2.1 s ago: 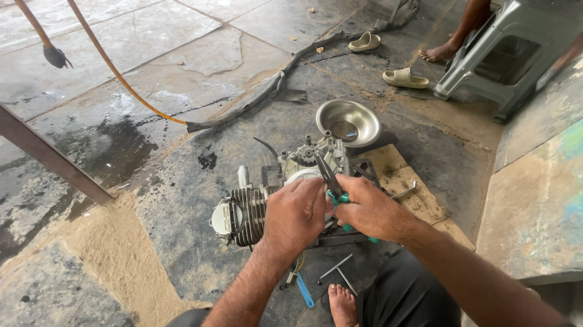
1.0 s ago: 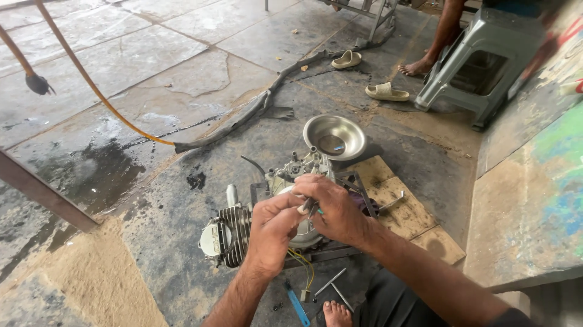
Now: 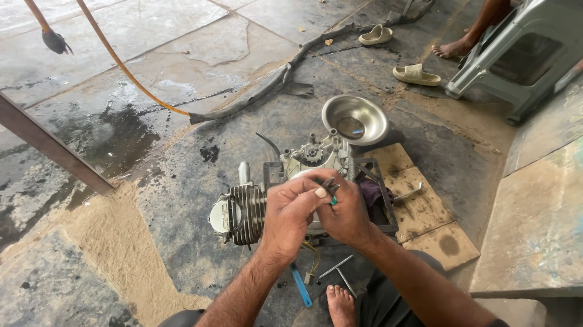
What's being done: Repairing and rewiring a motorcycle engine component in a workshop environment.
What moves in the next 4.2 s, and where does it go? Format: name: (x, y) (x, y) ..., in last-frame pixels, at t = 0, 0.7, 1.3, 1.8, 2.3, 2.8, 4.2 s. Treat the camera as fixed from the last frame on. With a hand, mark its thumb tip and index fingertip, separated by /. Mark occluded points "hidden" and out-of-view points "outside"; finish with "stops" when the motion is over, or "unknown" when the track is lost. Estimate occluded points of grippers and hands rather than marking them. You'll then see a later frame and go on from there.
teal-handled needle-nose pliers: (332, 193) (326, 202) (324, 202) (325, 203) (322, 205) (322, 203) (385, 144)
yellow wire harness with connector: (312, 248) (287, 266) (286, 266) (287, 265) (287, 264) (285, 266) (340, 260)
left hand: (321, 194)/(326, 204) (309, 203)/(309, 201) (311, 202)/(311, 196) (313, 201)/(312, 198) (309, 199)/(307, 196) (309, 205)/(308, 199) (327, 217)/(324, 229)
right hand: (312, 191)/(309, 180) (319, 208)/(312, 192) (323, 216)/(308, 196) (323, 211)/(321, 197) (318, 225)/(302, 211) (321, 221)/(306, 200) (364, 145)/(361, 146)

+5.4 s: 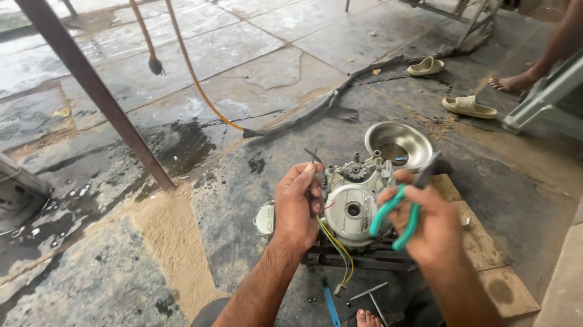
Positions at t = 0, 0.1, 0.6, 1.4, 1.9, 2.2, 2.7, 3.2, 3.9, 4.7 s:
teal-handled needle-nose pliers: (408, 193) (404, 195) (379, 193) (349, 204) (353, 205) (360, 211) (374, 219) (356, 248) (368, 241) (391, 216)
yellow wire harness with connector: (332, 237) (333, 236) (327, 241) (320, 262) (316, 270) (316, 277) (333, 284) (286, 235) (321, 254) (368, 278)
left hand: (310, 167)/(319, 170) (308, 166)/(317, 170) (314, 170)/(322, 166) (335, 186)/(335, 176) (341, 197)/(341, 183) (346, 205)/(347, 191) (373, 223)/(374, 228) (345, 257)/(337, 244) (351, 239)/(350, 222) (406, 232)/(381, 234)
right hand: (401, 191)/(389, 181) (403, 190)/(392, 184) (374, 221)/(361, 187) (362, 257)/(343, 208) (363, 245)/(352, 196) (349, 222)/(352, 210) (366, 220)/(376, 211) (352, 263)/(358, 254) (357, 248)/(352, 248) (388, 219)/(395, 211)

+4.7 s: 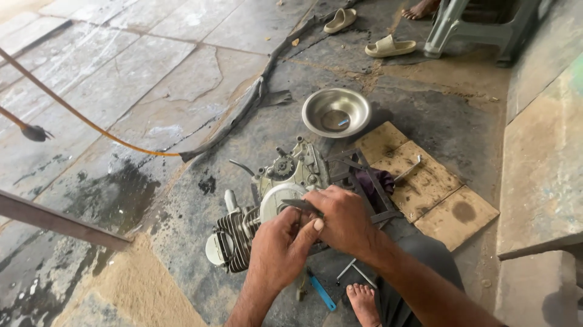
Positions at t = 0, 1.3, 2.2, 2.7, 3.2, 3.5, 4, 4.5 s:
teal-handled needle-nose pliers: (308, 209) (335, 192) (411, 121) (357, 149) (331, 175) (335, 183) (314, 183) (392, 115)
yellow wire harness with connector: (302, 283) (316, 218) (309, 228) (305, 234) (298, 244) (299, 251) (299, 252) (299, 237)
left hand: (320, 223)/(300, 233) (333, 224)/(320, 224) (322, 229)/(304, 247) (291, 193)/(299, 193) (265, 189)/(281, 195) (263, 194)/(282, 200) (275, 200)/(290, 205) (274, 182)/(288, 189)
right hand: (305, 213)/(310, 202) (320, 191)/(321, 179) (403, 112)/(404, 111) (337, 149)/(340, 150) (320, 176)/(309, 166) (317, 177)/(312, 185) (286, 186)/(286, 180) (367, 126)/(373, 90)

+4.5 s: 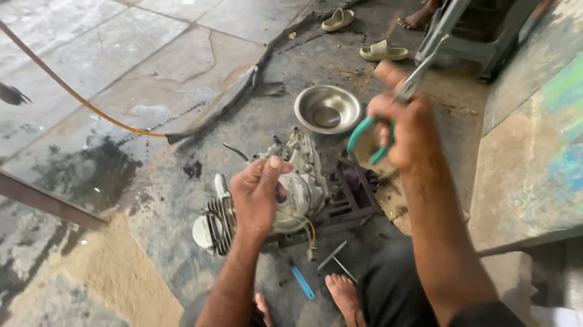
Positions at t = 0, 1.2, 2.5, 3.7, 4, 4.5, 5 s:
teal-handled needle-nose pliers: (396, 102) (376, 191) (348, 163) (421, 184) (365, 177) (356, 162) (349, 160)
yellow wire harness with connector: (297, 217) (295, 229) (275, 239) (301, 228) (296, 229) (263, 255) (263, 255)
left hand: (275, 161)/(287, 169) (269, 163)/(265, 146) (258, 209)/(254, 194) (292, 190)/(288, 175) (282, 192)/(278, 173) (243, 186)/(115, 109) (295, 51)/(303, 3)
right hand: (372, 111)/(380, 75) (368, 195)/(361, 178) (335, 152)/(337, 164) (404, 161)/(424, 108) (347, 175)/(337, 142) (337, 163)/(336, 129) (334, 157)/(339, 130)

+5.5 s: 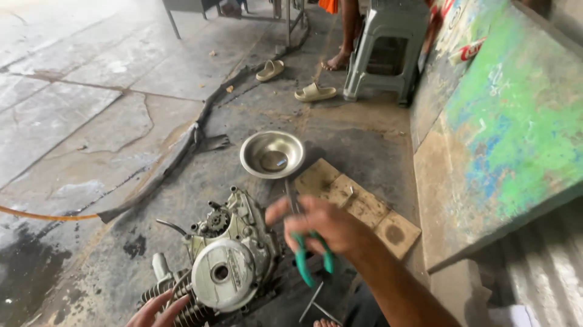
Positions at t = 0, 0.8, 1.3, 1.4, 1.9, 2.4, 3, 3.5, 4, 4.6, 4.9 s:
teal-handled needle-nose pliers: (302, 230) (336, 191) (333, 191) (339, 193) (326, 192) (309, 202) (292, 211) (308, 204) (306, 207) (298, 223) (298, 221)
yellow wire harness with connector: outside outside outside outside outside outside outside outside outside (209, 248) (203, 255)
left hand: (177, 311)/(180, 297) outside/(206, 317) outside/(236, 309) outside/(230, 312) outside outside (143, 322)/outside outside/(174, 322) outside (187, 237)/(183, 230) (189, 242)/(169, 220)
right hand: (291, 238)/(271, 238) (340, 173)/(330, 178) (335, 175)/(330, 180) (341, 181)/(337, 178) (323, 183)/(310, 173) unknown

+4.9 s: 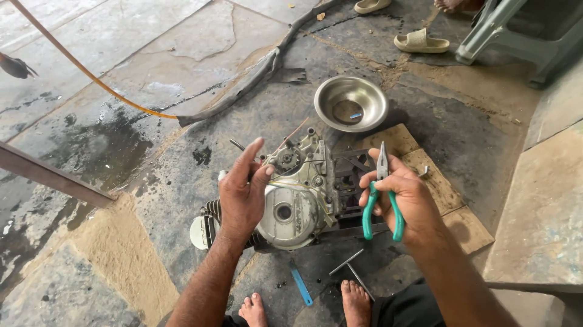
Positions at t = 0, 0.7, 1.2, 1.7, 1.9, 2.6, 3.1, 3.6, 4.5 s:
teal-handled needle-nose pliers: (383, 183) (386, 173) (387, 168) (358, 175) (350, 183) (321, 192) (325, 197) (328, 199) (320, 206)
yellow wire harness with connector: (282, 185) (282, 204) (267, 213) (279, 235) (292, 240) (298, 253) (305, 259) stops
left hand: (270, 168)/(257, 140) (252, 155)/(247, 150) (228, 154)/(225, 147) (257, 158)/(258, 151) (274, 172)/(275, 168) (295, 201)/(293, 192) (300, 206)/(298, 202) (300, 208)/(296, 207) (301, 204)/(300, 198)
right hand: (380, 183)/(372, 152) (390, 168)/(382, 158) (391, 170)/(387, 153) (349, 209)/(339, 165) (350, 197)/(348, 161) (339, 207)/(326, 167) (338, 212)/(327, 172) (339, 208)/(330, 179) (330, 225)/(328, 186)

